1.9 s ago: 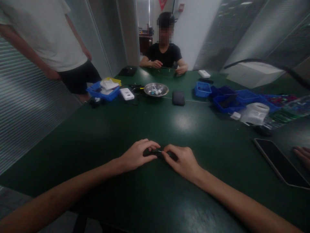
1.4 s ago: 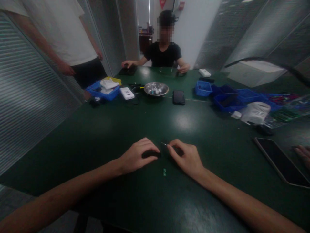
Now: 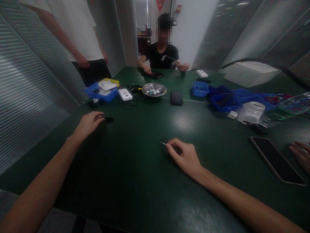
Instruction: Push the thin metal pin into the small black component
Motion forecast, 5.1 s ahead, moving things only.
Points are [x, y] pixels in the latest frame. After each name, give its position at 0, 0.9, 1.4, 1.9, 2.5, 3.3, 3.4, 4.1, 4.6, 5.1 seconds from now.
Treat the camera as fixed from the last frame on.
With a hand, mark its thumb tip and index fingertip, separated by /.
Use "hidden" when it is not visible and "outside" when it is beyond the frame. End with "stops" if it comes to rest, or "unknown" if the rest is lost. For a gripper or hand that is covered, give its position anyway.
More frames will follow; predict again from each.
thin metal pin: [163, 143] [163, 144] [163, 144] [163, 144] [163, 145] [163, 146] [163, 146] [162, 149] [162, 151] [159, 151]
small black component: [109, 120] [109, 120] [109, 120] [109, 120] [109, 120] [110, 119] [110, 119] [140, 136] [154, 149] [153, 149]
left hand: [104, 119]/[105, 115] [102, 116]/[104, 114] [104, 118]/[104, 115] [107, 118]/[106, 115] [110, 121]/[109, 118] [110, 118]/[110, 118] [110, 119]/[109, 119] [138, 138]/[141, 138] [153, 152]/[156, 147] [155, 154]/[159, 147]
right hand: [168, 146]/[167, 148] [169, 146]/[168, 149] [168, 147]/[167, 149] [168, 147]/[167, 150] [168, 147]/[167, 150] [168, 148]/[167, 151] [168, 148]/[167, 150] [166, 150]/[166, 151] [165, 152]/[166, 155] [163, 153]/[163, 156]

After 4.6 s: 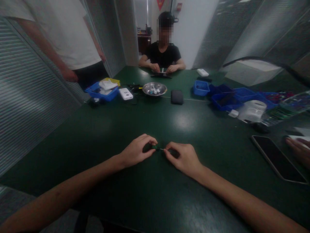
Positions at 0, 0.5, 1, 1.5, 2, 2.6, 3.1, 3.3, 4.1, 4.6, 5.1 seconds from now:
small black component: [155, 148] [154, 147] [155, 148] [114, 117] [106, 115] [106, 115] [106, 115] [106, 115] [152, 147] [153, 149] [153, 151]
left hand: [154, 151]/[157, 145] [156, 153]/[160, 145] [153, 154]/[161, 146] [112, 120]/[115, 114] [100, 120]/[97, 120] [103, 116]/[102, 112] [107, 116]/[106, 113] [109, 116]/[106, 113] [153, 150]/[153, 147] [154, 153]/[155, 150] [156, 157]/[158, 153]

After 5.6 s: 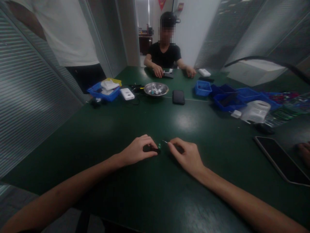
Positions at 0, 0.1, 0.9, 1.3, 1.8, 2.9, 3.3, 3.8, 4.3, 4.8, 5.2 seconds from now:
small black component: [155, 151] [156, 151] [105, 114] [104, 115] [104, 115] [104, 115] [104, 115] [104, 115] [104, 115] [106, 114] [151, 142]
left hand: [157, 155]/[159, 148] [157, 157]/[159, 152] [104, 115]/[104, 112] [96, 117]/[96, 115] [99, 114]/[98, 112] [104, 113]/[103, 111] [105, 114]/[104, 112] [105, 114]/[104, 112] [103, 114]/[103, 112] [106, 115]/[107, 115] [149, 145]/[152, 145]

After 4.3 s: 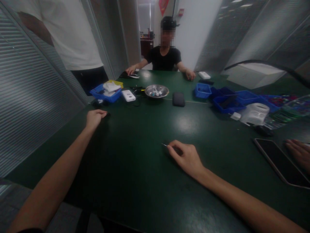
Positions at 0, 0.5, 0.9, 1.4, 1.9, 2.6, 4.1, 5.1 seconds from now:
thin metal pin: [165, 145] [165, 146] [164, 146] [163, 149] [160, 150] [161, 149] [165, 145] [165, 145]
small black component: [106, 115] [108, 115] [151, 142] [154, 148] [155, 148] [154, 148] [107, 116] [107, 116]
tiny green circuit board: hidden hidden hidden [155, 147] [157, 149] [158, 160] hidden hidden
left hand: [106, 115]/[105, 113] [108, 116]/[109, 115] [150, 145]/[152, 145] [155, 152]/[158, 148] [157, 154]/[159, 151] [156, 151]/[160, 149] [103, 116]/[104, 115] [107, 116]/[106, 113]
right hand: [170, 147]/[168, 150] [170, 148]/[168, 150] [168, 148]/[167, 150] [166, 151]/[166, 153] [163, 152]/[163, 154] [164, 151]/[164, 154] [169, 147]/[168, 150] [170, 148]/[168, 150]

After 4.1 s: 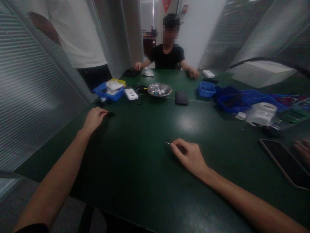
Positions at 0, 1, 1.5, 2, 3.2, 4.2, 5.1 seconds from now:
thin metal pin: [168, 143] [168, 143] [169, 144] [168, 144] [165, 149] [165, 145] [167, 144]
small black component: [110, 115] [110, 115] [110, 115] [111, 115] [157, 146] [159, 146] [150, 135]
left hand: [107, 114]/[108, 113] [110, 114]/[110, 111] [112, 115]/[111, 112] [111, 113]/[112, 112] [158, 150]/[161, 146] [161, 153]/[166, 145] [149, 138]/[153, 134]

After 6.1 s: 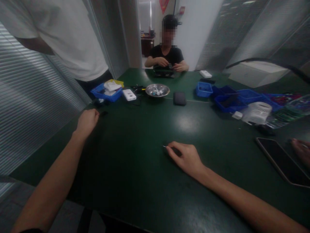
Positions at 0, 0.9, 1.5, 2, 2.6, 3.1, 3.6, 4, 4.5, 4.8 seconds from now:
small black component: [103, 114] [103, 114] [103, 114] [103, 114] [103, 114] [104, 114] [122, 118] [154, 145] stops
left hand: [100, 116]/[99, 117] [99, 111]/[99, 111] [104, 112]/[103, 110] [104, 112]/[104, 111] [104, 114]/[102, 113] [103, 114]/[101, 112] [124, 120]/[125, 118] [156, 149]/[160, 147] stops

